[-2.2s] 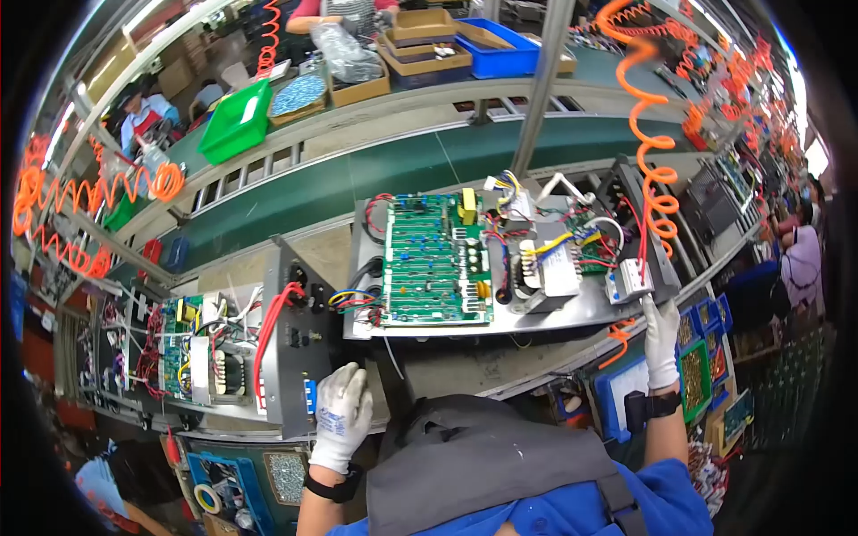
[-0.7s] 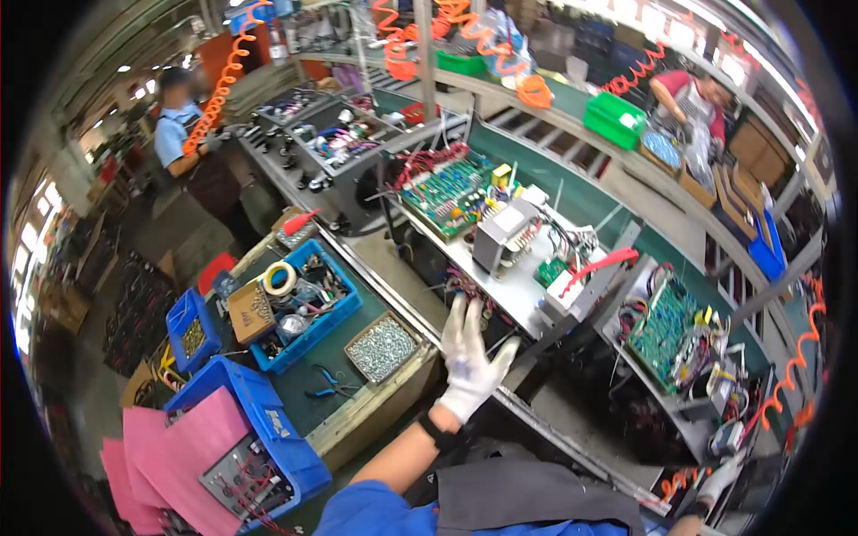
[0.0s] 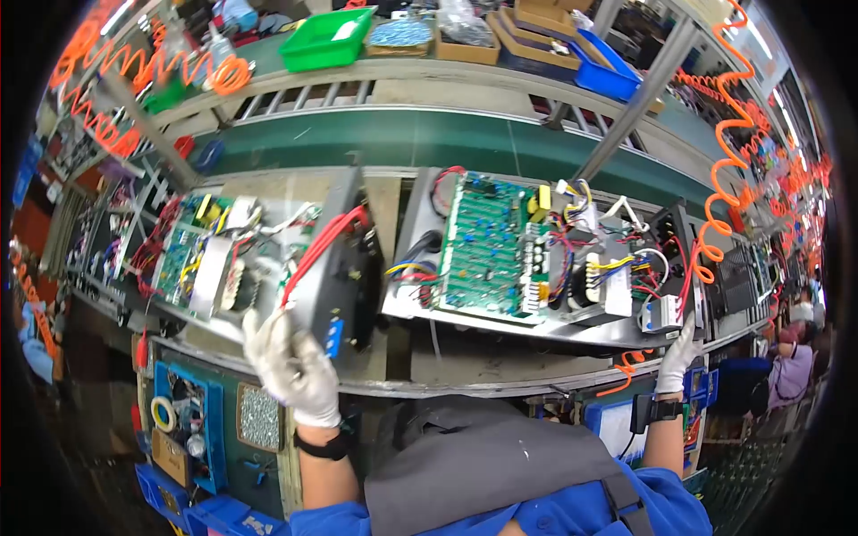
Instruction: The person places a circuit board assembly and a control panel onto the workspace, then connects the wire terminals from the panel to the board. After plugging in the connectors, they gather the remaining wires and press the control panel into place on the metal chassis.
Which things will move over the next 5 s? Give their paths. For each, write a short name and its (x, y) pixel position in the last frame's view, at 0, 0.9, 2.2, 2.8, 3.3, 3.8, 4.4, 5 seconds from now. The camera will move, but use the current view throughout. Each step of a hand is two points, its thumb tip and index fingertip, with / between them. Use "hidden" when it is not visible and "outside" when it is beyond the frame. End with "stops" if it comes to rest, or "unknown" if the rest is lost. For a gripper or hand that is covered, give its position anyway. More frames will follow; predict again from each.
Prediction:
metal chassis with green circuit board: (539, 261) (537, 279) (492, 284) stops
thin yellow and blue wires with white connector: (575, 193) (575, 193) (571, 210) (578, 233) (516, 239) (497, 255) (470, 277) (445, 279)
left hand: (288, 332)/(279, 315) (206, 337)/(196, 328) (571, 203)/(569, 193) (555, 246)/(570, 231) (507, 224)/(508, 244) (453, 268)/(466, 257) (462, 282)/(463, 277) (417, 275)/(430, 280)
right hand: (688, 319)/(692, 310) (674, 325)/(682, 314) (692, 331)/(696, 320) (578, 245)/(546, 219) (524, 250)/(524, 236) (480, 249)/(447, 230) (481, 288)/(470, 261) (462, 287)/(453, 269)

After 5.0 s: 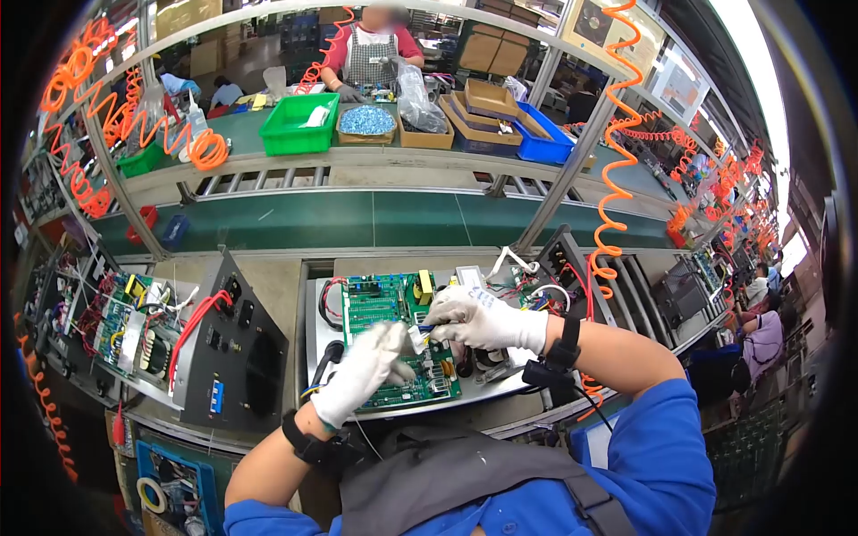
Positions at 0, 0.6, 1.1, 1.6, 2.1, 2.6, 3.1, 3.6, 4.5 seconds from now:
thin yellow and blue wires with white connector: (422, 332) (446, 329) (461, 293) (473, 297) (475, 298) (478, 300) (463, 295) (482, 303) (482, 303)
thick yellow and blue wires with white connector: (506, 328) (506, 328) (506, 328) (506, 328) (506, 328) (506, 328) (506, 328) (506, 328) (447, 329)
left hand: (400, 330)/(408, 335) (400, 355)/(398, 325) (333, 375)/(347, 350) (345, 369)/(357, 344) (347, 372)/(359, 353) (349, 371)/(357, 357) (343, 370)/(354, 346) (336, 378)/(340, 351) (467, 333)/(453, 300)
right hand: (437, 338)/(426, 325) (446, 338)/(450, 335) (457, 334)/(465, 331) (466, 336)/(473, 334) (461, 337)/(468, 330) (457, 336)/(468, 336) (458, 338)/(467, 334) (548, 267)/(539, 259) (479, 389)/(465, 380)

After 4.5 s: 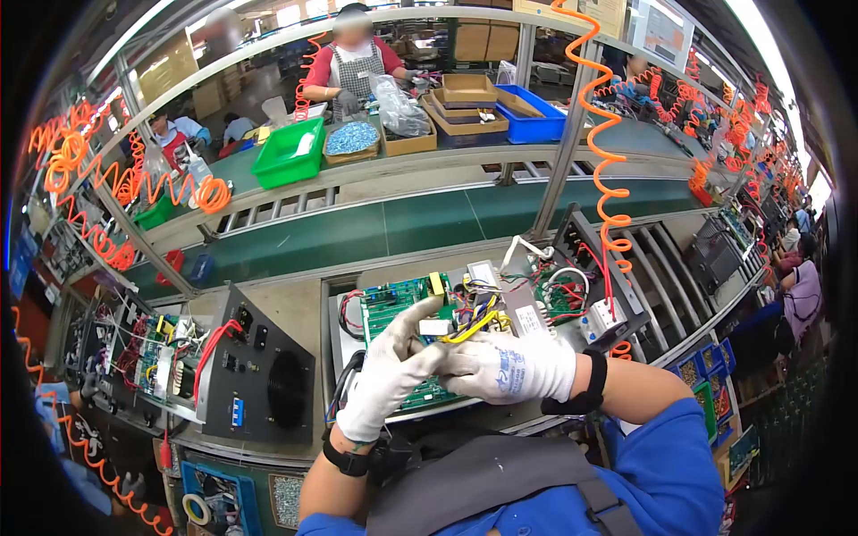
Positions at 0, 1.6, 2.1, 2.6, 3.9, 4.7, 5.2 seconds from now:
thick yellow and blue wires with white connector: (463, 328) hidden hidden hidden (490, 342) (471, 350) (494, 305)

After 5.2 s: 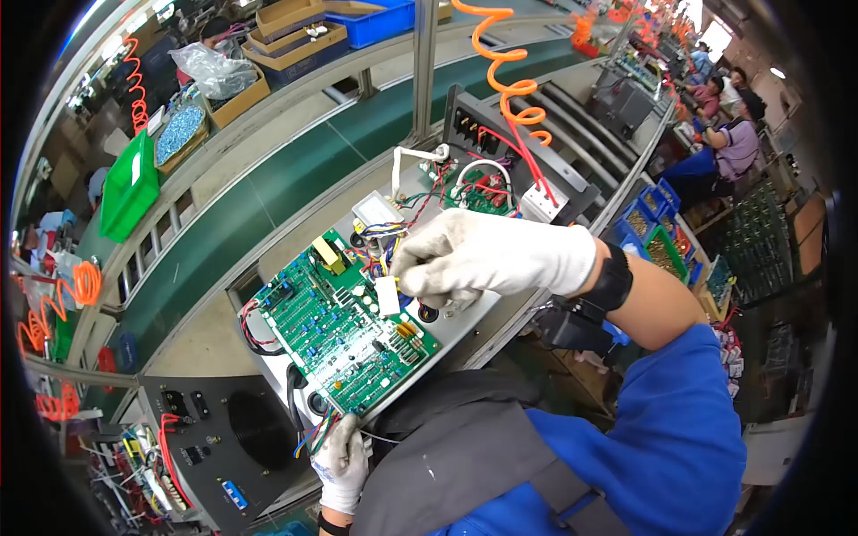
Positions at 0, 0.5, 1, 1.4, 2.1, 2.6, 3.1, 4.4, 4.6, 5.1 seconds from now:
thick yellow and blue wires with white connector: (395, 292) (444, 251) (451, 257) (455, 262) (466, 272) (469, 280) (421, 274) (441, 307) stops
left hand: (354, 434)/(352, 419) (358, 426)/(353, 410) (357, 430)/(353, 415) (354, 428)/(352, 412) (358, 424)/(358, 423) (348, 420)/(349, 413) (347, 431)/(347, 416) (330, 392)/(269, 350) (336, 347)/(313, 317) (314, 313)/(303, 305)
right hand: (407, 299)/(411, 311) (427, 320)/(420, 310) (417, 322)/(421, 312) (414, 319)/(416, 309) (425, 324)/(412, 298) (424, 328)/(424, 323) (412, 333)/(404, 316) (340, 319)/(332, 302) (348, 324)/(344, 308) (309, 294)/(325, 298)

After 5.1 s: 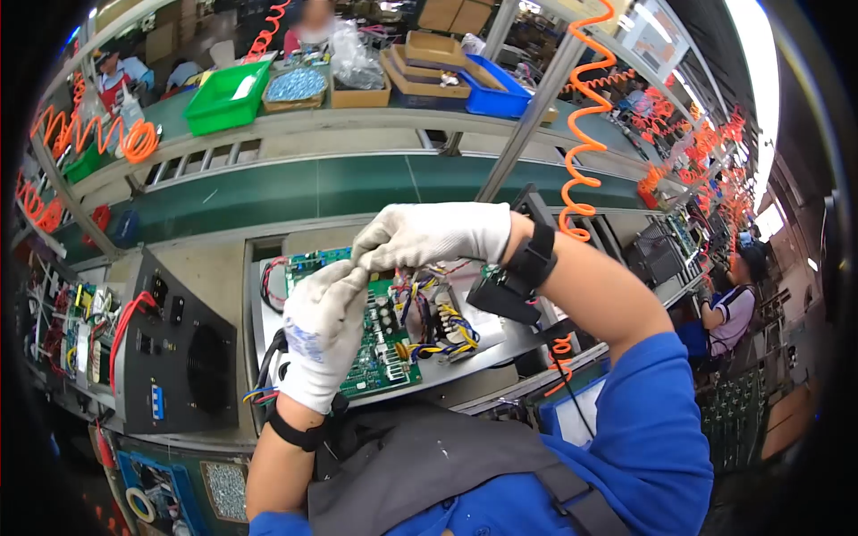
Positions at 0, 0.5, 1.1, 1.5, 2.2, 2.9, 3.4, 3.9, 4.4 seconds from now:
left hand: (362, 288)/(363, 276) (301, 379)/(297, 360) (307, 379)/(309, 362) (309, 379)/(311, 362) (408, 348)/(424, 310) (205, 368)/(204, 345) (283, 420)/(273, 402) (276, 406)/(257, 391) (284, 443)/(278, 437)
right hand: (369, 271)/(375, 283) (408, 329)/(408, 312) (413, 341)/(413, 325) (409, 334)/(416, 320) (468, 273)/(452, 267) (492, 271)/(487, 259) (592, 286)/(586, 284) (593, 285)/(587, 269) (588, 245)/(575, 233)

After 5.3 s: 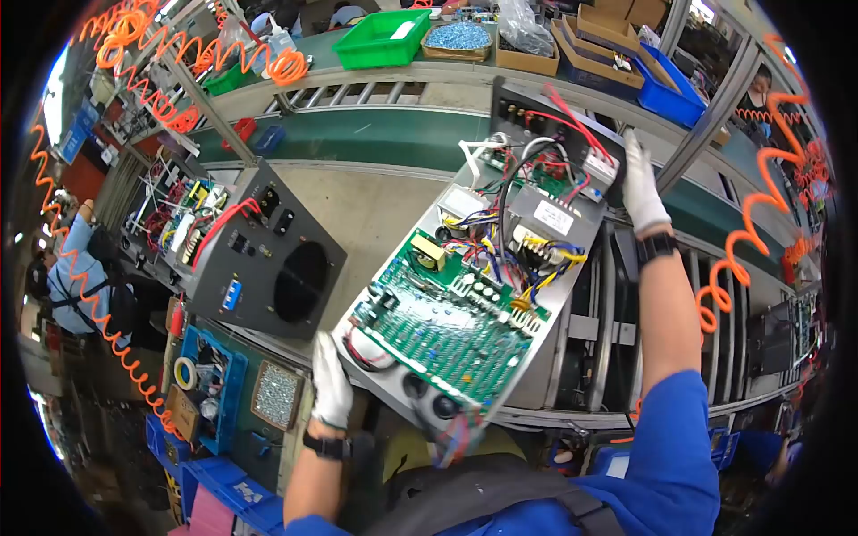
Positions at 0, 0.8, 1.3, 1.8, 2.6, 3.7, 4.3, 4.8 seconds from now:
metal chassis with green circuit board: (483, 268) (474, 338) stops
dark control panel with red wires: hidden outside outside outside hidden (238, 523) hidden outside
left hand: (324, 332)/(345, 327) (266, 533)/(262, 530) outside outside unknown
right hand: (629, 137)/(635, 140) (404, 269)/(331, 212) (185, 417)/(184, 359) (204, 440)/(185, 404) (269, 483)/(235, 458) outside/(327, 506) unknown

